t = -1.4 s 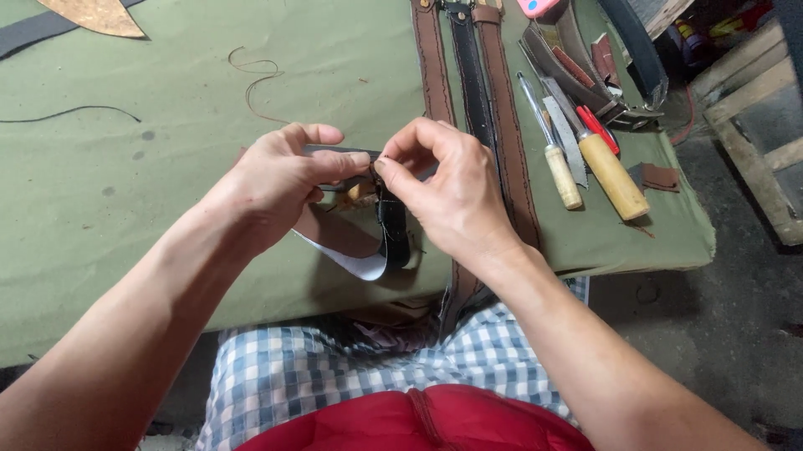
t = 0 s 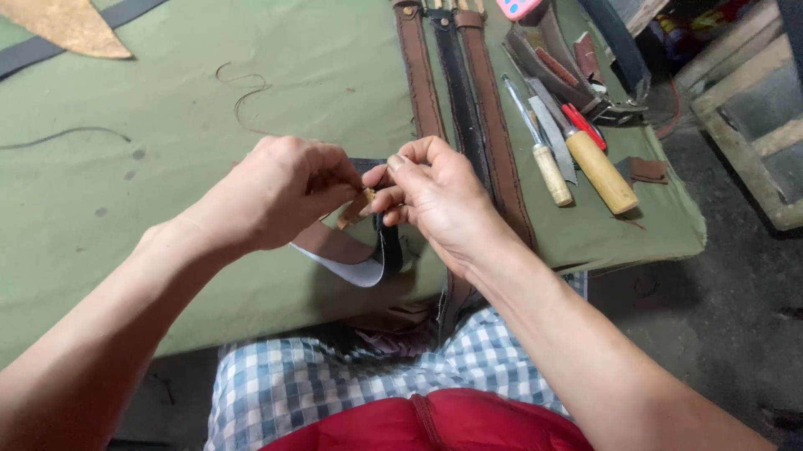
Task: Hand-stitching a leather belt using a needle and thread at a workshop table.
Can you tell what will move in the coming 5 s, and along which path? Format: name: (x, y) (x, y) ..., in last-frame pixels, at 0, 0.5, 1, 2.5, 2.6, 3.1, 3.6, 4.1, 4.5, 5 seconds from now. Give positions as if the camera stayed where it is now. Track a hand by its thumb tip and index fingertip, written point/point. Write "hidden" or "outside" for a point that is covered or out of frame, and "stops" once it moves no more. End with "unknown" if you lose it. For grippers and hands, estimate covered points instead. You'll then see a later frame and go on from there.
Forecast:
thin sewing needle: (388, 164) (374, 155) (382, 155) (388, 153) (388, 154) (379, 158) (375, 156) (380, 156) (381, 161) (378, 168)
thin dark stitching thread: (364, 188) (360, 170) (369, 167) (371, 161) (371, 162) (348, 169) (357, 166) (361, 164) (364, 168) (363, 177)
left hand: (350, 190)/(351, 192) (355, 175)/(357, 177) (362, 171)/(370, 169) (357, 161)/(360, 160) (359, 170)/(360, 166) (349, 175)/(353, 178) (346, 167)/(354, 184) (352, 166)/(357, 171) (354, 168)/(360, 177) (353, 176)/(358, 182)

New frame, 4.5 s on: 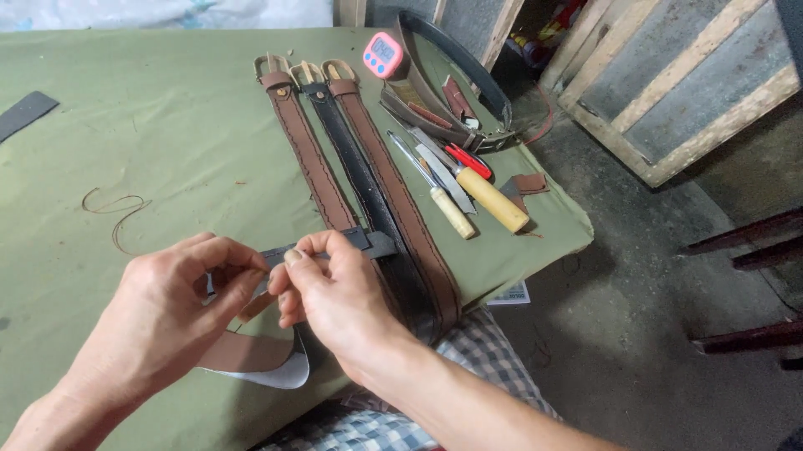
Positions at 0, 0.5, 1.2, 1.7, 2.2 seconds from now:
thin sewing needle: (280, 262) (278, 272) stops
left hand: (253, 278)/(263, 283) (254, 286)/(262, 288) (256, 289)/(265, 293) (263, 294)/(267, 296) (263, 293)/(267, 298)
right hand: (289, 255)/(292, 257) (288, 264)/(286, 269) stops

